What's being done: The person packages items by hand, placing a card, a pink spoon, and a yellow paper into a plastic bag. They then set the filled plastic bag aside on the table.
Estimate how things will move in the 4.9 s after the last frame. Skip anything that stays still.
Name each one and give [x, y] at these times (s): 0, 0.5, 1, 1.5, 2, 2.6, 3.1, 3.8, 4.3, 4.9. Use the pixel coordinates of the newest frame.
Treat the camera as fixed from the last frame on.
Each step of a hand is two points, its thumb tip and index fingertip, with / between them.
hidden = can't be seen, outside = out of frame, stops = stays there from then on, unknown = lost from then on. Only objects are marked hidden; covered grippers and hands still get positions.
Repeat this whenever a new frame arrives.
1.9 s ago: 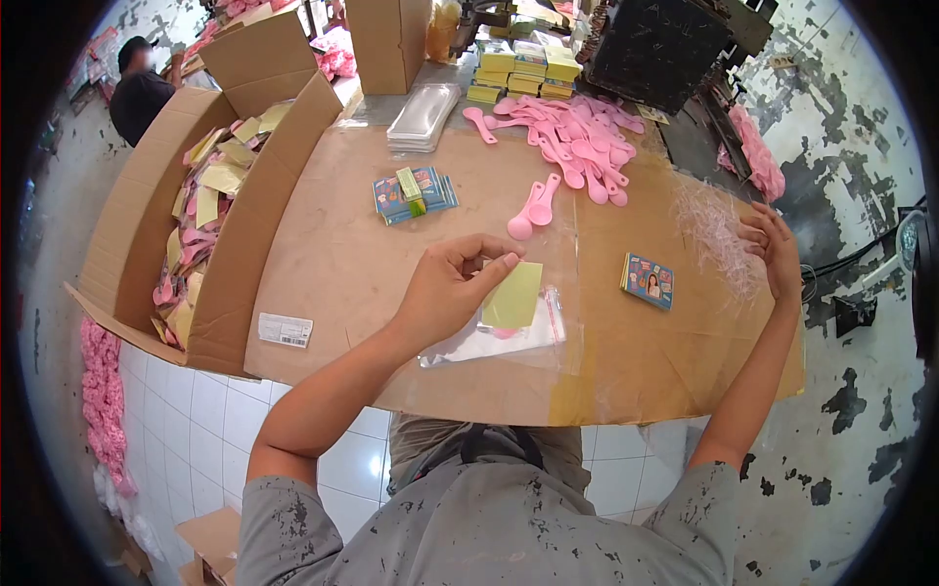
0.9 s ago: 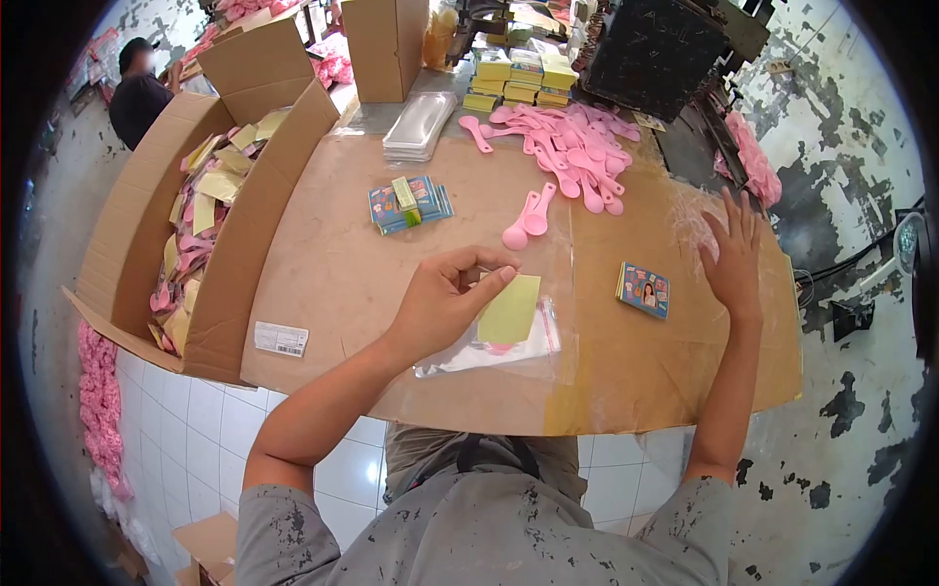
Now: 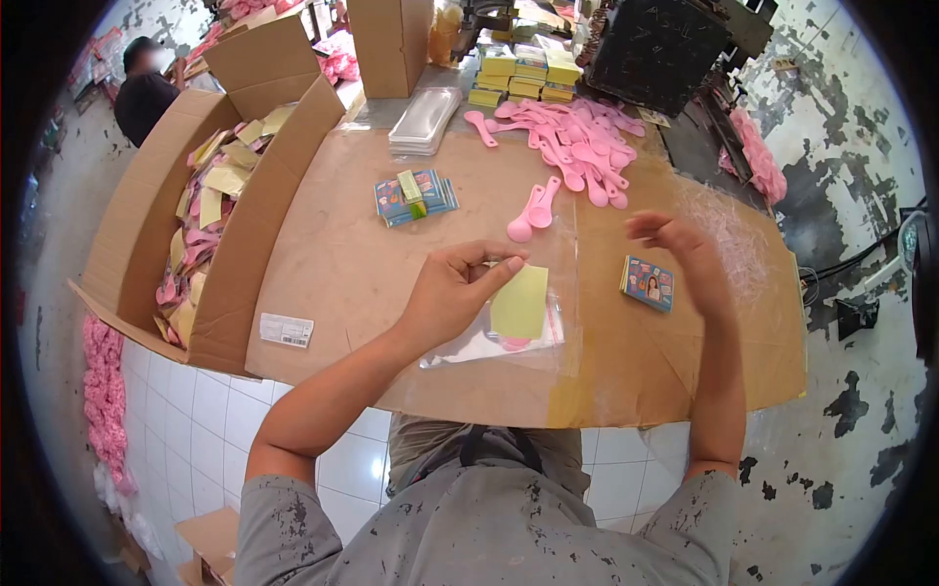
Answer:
clear bag packed with yellow-backed card and pink spoon: [519, 303] [531, 305] [537, 310] [535, 307] [536, 287] hidden hidden hidden hidden hidden
blue printed card with yellow back: [648, 281] [648, 281] [648, 281] [648, 281] [648, 281] [647, 283] [653, 275] [564, 320] [578, 293] [557, 315]
clear plastic bag: [490, 337] [490, 337] [490, 337] [490, 337] [490, 337] [490, 337] [498, 321] [495, 321] [509, 322] [525, 325]
left hand: [513, 267]/[519, 260] [517, 277]/[526, 264] [513, 288]/[527, 273] [514, 274]/[527, 266] [519, 281]/[524, 264] [504, 292]/[506, 261] [508, 300]/[508, 284] [510, 269]/[508, 254] [528, 295]/[526, 258] [534, 312]/[539, 272]
right hand: [663, 228]/[638, 220] [557, 277]/[549, 267] [571, 279]/[559, 273] [562, 285]/[553, 256] [563, 281]/[552, 252] [660, 271]/[659, 254] [670, 264]/[670, 258] [573, 312]/[568, 302] [587, 283]/[584, 268] [564, 305]/[557, 288]

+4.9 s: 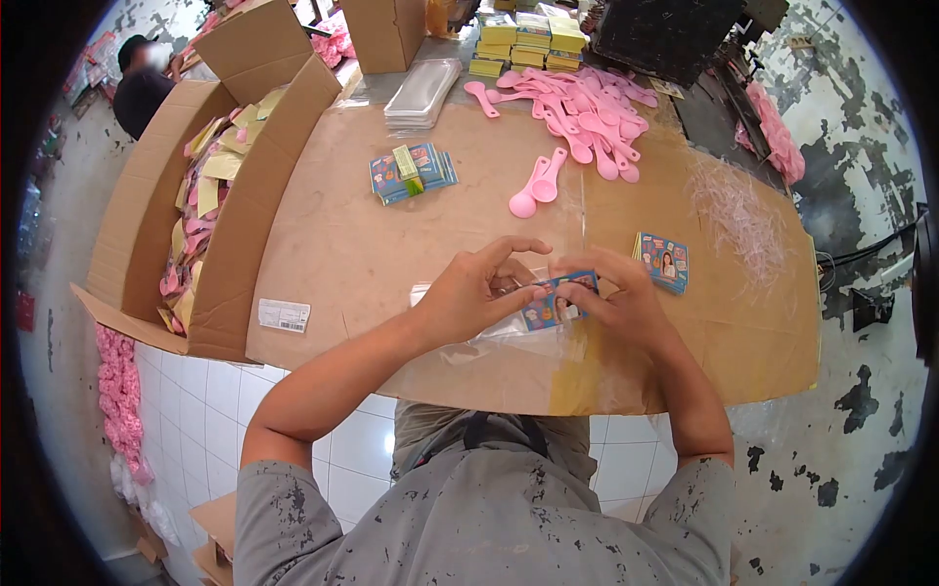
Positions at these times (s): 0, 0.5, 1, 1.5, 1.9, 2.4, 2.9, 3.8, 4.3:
blue printed card with yellow back: [559, 299] [527, 272] [498, 275] [498, 281] [503, 280] [490, 344] [480, 359] [515, 342] [515, 344]
clear plastic bag: [521, 311] [510, 291] [498, 270] [500, 275] [509, 276] [511, 326] [502, 338] [504, 333] [517, 328]
pink plastic spoon: [549, 176] [549, 176] [547, 181] [563, 236] [578, 245] [554, 300] [512, 327] hidden hidden
left hand: [535, 294]/[541, 250] [530, 279]/[527, 226] [514, 254]/[515, 223] [514, 254]/[520, 233] [521, 272]/[525, 238] [537, 315]/[546, 301] [526, 321]/[555, 308] [529, 287]/[546, 234] [529, 301]/[554, 245]
right hand: [568, 287]/[560, 268] [557, 274]/[554, 248] [563, 188]/[548, 173] [575, 247]/[574, 226] [595, 249]/[590, 235] [592, 216]/[533, 215] [581, 287]/[547, 274] [564, 241]/[560, 213] [588, 221]/[590, 207]

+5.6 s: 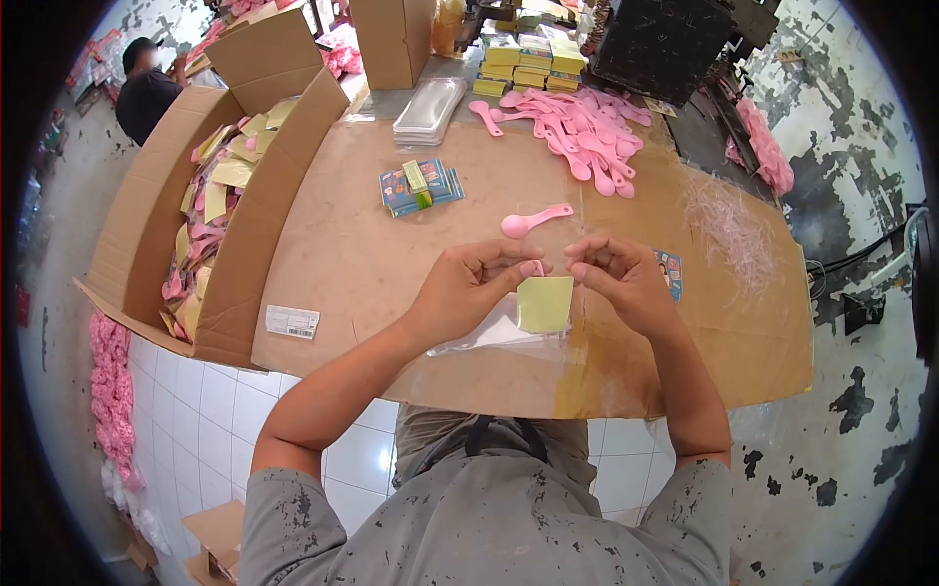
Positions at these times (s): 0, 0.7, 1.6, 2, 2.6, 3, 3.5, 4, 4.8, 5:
blue printed card with yellow back: [544, 303] [545, 310] [548, 292] [375, 122] hidden hidden hidden hidden hidden hidden
clear plastic bag: [544, 299] [547, 306] [548, 288] [375, 122] hidden hidden hidden hidden hidden hidden
pink plastic spoon: [534, 220] [534, 220] [534, 220] [534, 220] [534, 220] [534, 220] [534, 220] [534, 220] [570, 237] [564, 255]
blue printed card with yellow back: [669, 272] [669, 272] [669, 272] [669, 272] [664, 271] [581, 320] [589, 262] [537, 279] [489, 291] [500, 301]
clear plastic bag: [494, 330] [494, 330] [494, 330] [494, 330] [504, 318] [501, 319] [496, 313] [507, 309] [497, 288] [506, 297]
left hand: [529, 270]/[539, 257] [525, 268]/[540, 260] [524, 257]/[531, 228] [358, 162]/[369, 143] [521, 294]/[524, 277] [516, 279]/[518, 269] [525, 277]/[521, 241] [525, 278]/[524, 241] [511, 260]/[510, 235] [518, 268]/[520, 254]
right hand: [576, 270]/[568, 255] [580, 276]/[572, 267] [567, 287]/[562, 245] [642, 240]/[642, 212] [674, 262]/[679, 252] [588, 313]/[584, 307] [602, 251]/[601, 232] [565, 261]/[562, 240] [597, 224]/[588, 229] [597, 235]/[587, 240]

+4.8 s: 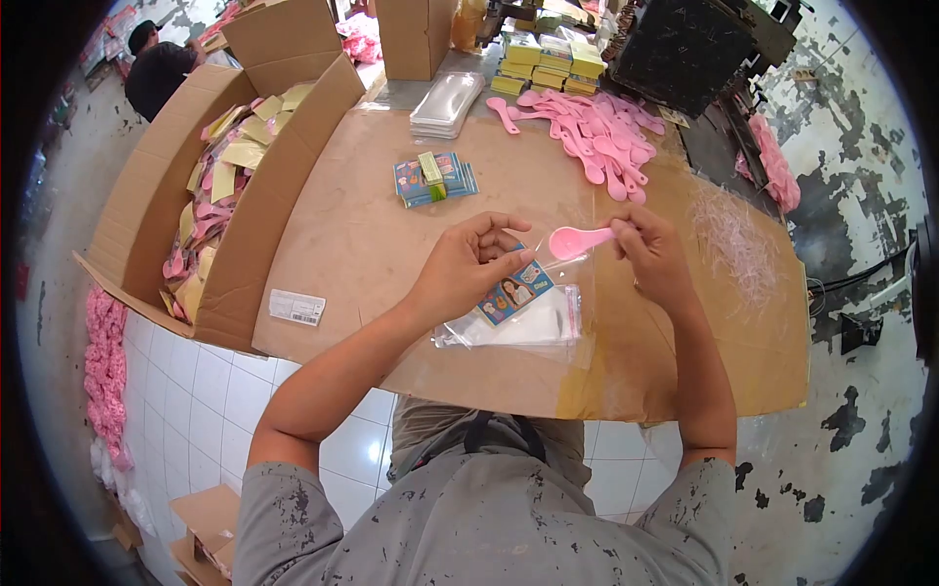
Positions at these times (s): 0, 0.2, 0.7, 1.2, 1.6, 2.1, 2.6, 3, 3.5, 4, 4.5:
pink plastic spoon: [585, 239] [579, 256] [515, 316] hidden hidden hidden hidden hidden hidden hidden hidden
blue printed card with yellow back: [512, 286] [519, 297] [524, 325] [567, 290] [551, 310] [540, 318] [539, 293] [541, 294] [550, 283] [562, 287] [560, 290]
clear plastic bag: [515, 284] [523, 294] [530, 321] [568, 287] [553, 301] [543, 306] [539, 290] [543, 293] [550, 284] [563, 290] [562, 294]
left hand: [526, 258]/[525, 232] [532, 266]/[534, 252] [543, 282]/[555, 269] [545, 300]/[567, 254] [544, 274]/[560, 242] [548, 290]/[555, 241] [535, 264]/[543, 228] [534, 250]/[539, 223] [531, 248]/[542, 226] [533, 261]/[544, 246] [533, 261]/[544, 250]
right hand: [612, 228]/[602, 232] [611, 239]/[601, 242] [602, 256]/[567, 204] [600, 253]/[601, 243] [588, 243]/[592, 224] [581, 236]/[585, 217] [756, 264]/[757, 243] [717, 239]/[719, 219] [572, 268]/[563, 243] [586, 258]/[579, 249] [583, 264]/[575, 256]

